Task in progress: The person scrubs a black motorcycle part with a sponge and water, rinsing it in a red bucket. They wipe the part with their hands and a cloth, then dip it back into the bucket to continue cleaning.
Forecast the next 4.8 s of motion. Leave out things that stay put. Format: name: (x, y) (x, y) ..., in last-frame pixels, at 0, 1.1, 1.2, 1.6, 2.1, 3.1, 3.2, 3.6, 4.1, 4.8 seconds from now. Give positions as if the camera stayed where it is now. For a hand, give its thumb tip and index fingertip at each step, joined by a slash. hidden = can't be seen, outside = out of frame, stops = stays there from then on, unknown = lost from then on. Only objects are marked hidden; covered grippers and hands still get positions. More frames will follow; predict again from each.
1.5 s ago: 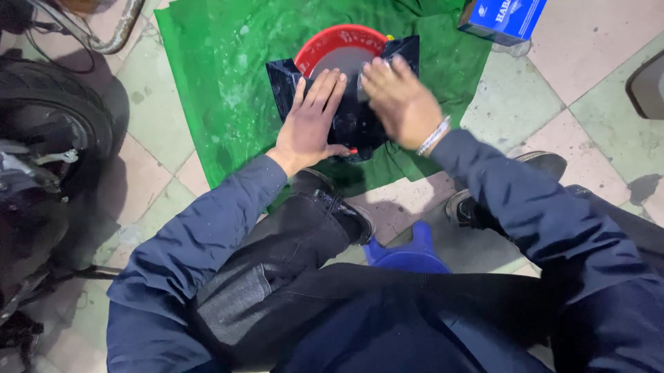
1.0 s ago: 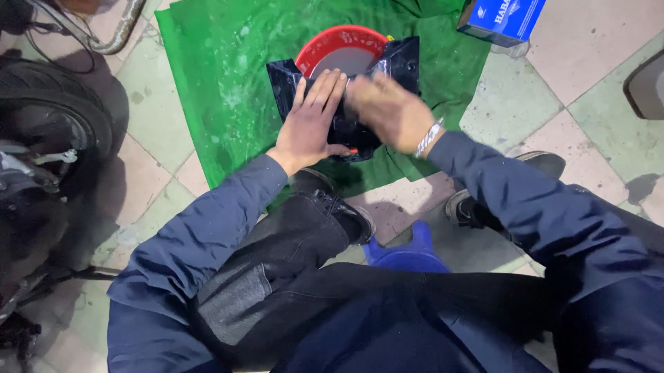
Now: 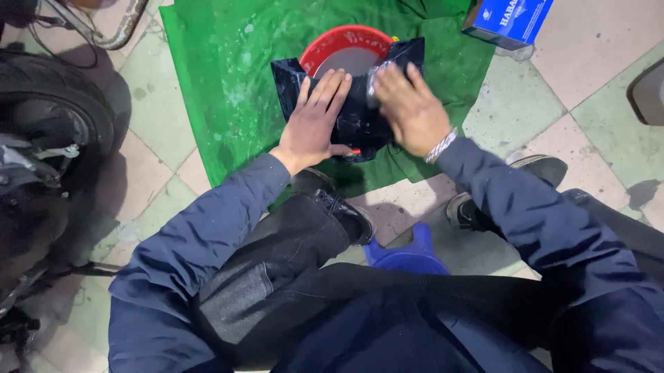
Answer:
small grey scrubbing pad: (377, 82) (386, 75) hidden hidden hidden (364, 149) (362, 154) (370, 164) hidden hidden
right hand: (385, 109)/(372, 81) (389, 94)/(377, 71) (384, 118)/(372, 92) (373, 118)/(361, 99) (372, 163)/(355, 150) (364, 170)/(358, 147) (363, 170)/(357, 150) (384, 175)/(365, 157) (383, 189)/(370, 162) (361, 196)/(361, 161)

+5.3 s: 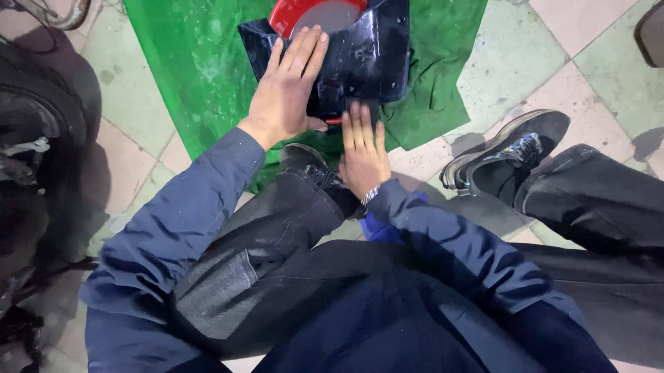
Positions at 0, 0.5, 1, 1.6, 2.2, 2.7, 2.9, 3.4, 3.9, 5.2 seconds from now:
small grey scrubbing pad: (359, 110) (363, 95) (385, 79) (383, 64) (360, 90) (368, 46) (357, 94) (372, 77) hidden (323, 68)
right hand: (343, 159)/(344, 113) (333, 152)/(347, 99) (333, 133)/(374, 78) (329, 118)/(369, 66) (324, 139)/(347, 91) (331, 91)/(365, 40) (318, 142)/(346, 93) (328, 124)/(362, 77) (336, 82)/(378, 34) (319, 121)/(302, 69)

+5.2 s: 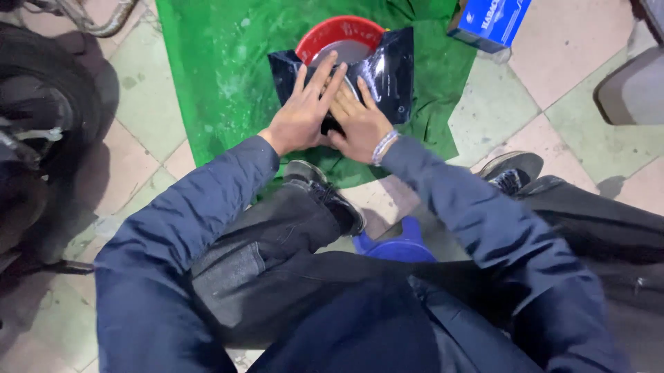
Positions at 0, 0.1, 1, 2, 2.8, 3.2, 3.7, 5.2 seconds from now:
small grey scrubbing pad: (342, 91) (340, 89) (318, 72) (310, 92) (322, 136) (329, 150) (327, 144) (302, 117)
left hand: (337, 143)/(343, 66) (341, 153)/(337, 68) (359, 87)/(328, 63) (348, 103)/(313, 86) (361, 149)/(326, 134) (352, 164)/(333, 147) (353, 161)/(332, 144) (331, 125)/(295, 112)
right hand: (333, 136)/(324, 89) (345, 131)/(332, 82) (388, 135)/(355, 56) (383, 140)/(351, 58) (380, 138)/(350, 60) (381, 140)/(354, 67) unknown

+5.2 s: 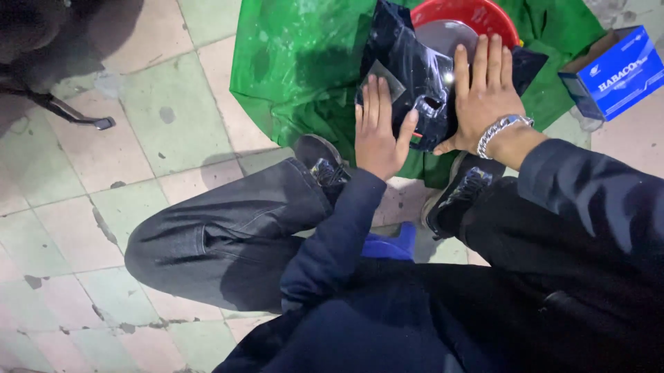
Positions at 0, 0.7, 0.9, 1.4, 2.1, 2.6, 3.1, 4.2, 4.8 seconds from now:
small grey scrubbing pad: (383, 83) (362, 49) (380, 51) outside (388, 8) (389, 16) (378, 20) (381, 13) (380, 48)
left hand: (407, 108)/(378, 74) (395, 76)/(365, 50) (418, 81)/(385, 45) (416, 33)/outside (439, 35)/(403, 3) (442, 42)/(406, 12) (419, 58)/(385, 20) (420, 59)/(388, 17) (418, 83)/(386, 45)

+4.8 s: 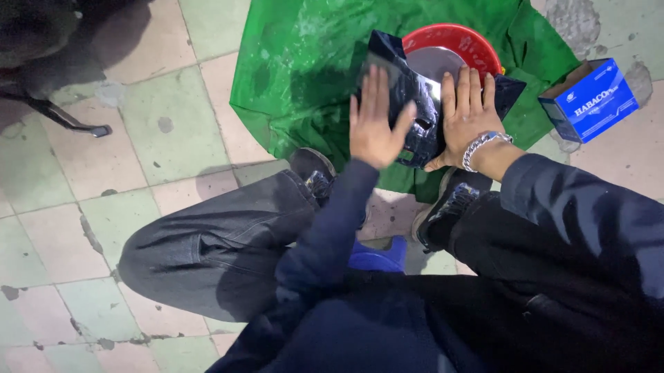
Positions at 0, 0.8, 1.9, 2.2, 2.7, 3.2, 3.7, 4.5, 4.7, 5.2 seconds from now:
small grey scrubbing pad: (376, 70) (374, 45) (364, 107) (359, 113) (356, 116) (374, 138) (380, 164) (378, 152) (382, 159) (374, 156)
left hand: (410, 103)/(381, 68) (408, 83)/(380, 48) (394, 130)/(365, 106) (392, 126)/(357, 113) (392, 115)/(355, 123) (416, 143)/(369, 134) (399, 169)/(379, 151) (384, 161)/(376, 148) (388, 161)/(381, 147) (375, 166)/(371, 159)

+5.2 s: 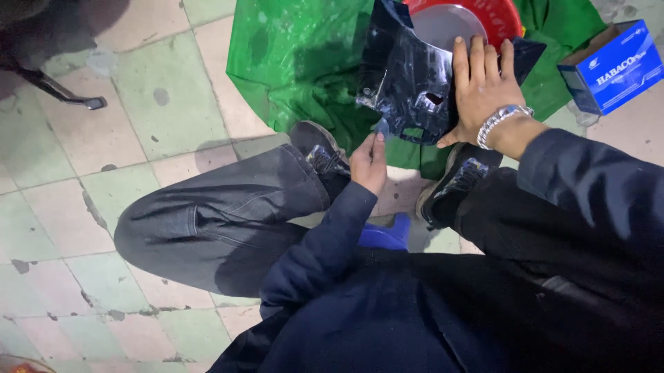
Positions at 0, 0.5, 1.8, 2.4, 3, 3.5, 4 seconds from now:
black plastic motorcycle panel: (443, 76) (448, 55) (452, 60) stops
small grey scrubbing pad: (381, 128) (346, 102) (376, 11) outside (378, 41) (380, 57) (393, 50)
left hand: (381, 139)/(377, 132) (342, 109)/(347, 104) (401, 17)/outside outside (405, 45)/(372, 23) (416, 90)/(383, 53) (427, 97)/(400, 50)
right hand: (439, 146)/(461, 36) (438, 137)/(457, 23) (437, 139)/(443, 26) (437, 138)/(441, 26) (445, 127)/(444, 26) (437, 136)/(441, 23) (435, 138)/(448, 24)

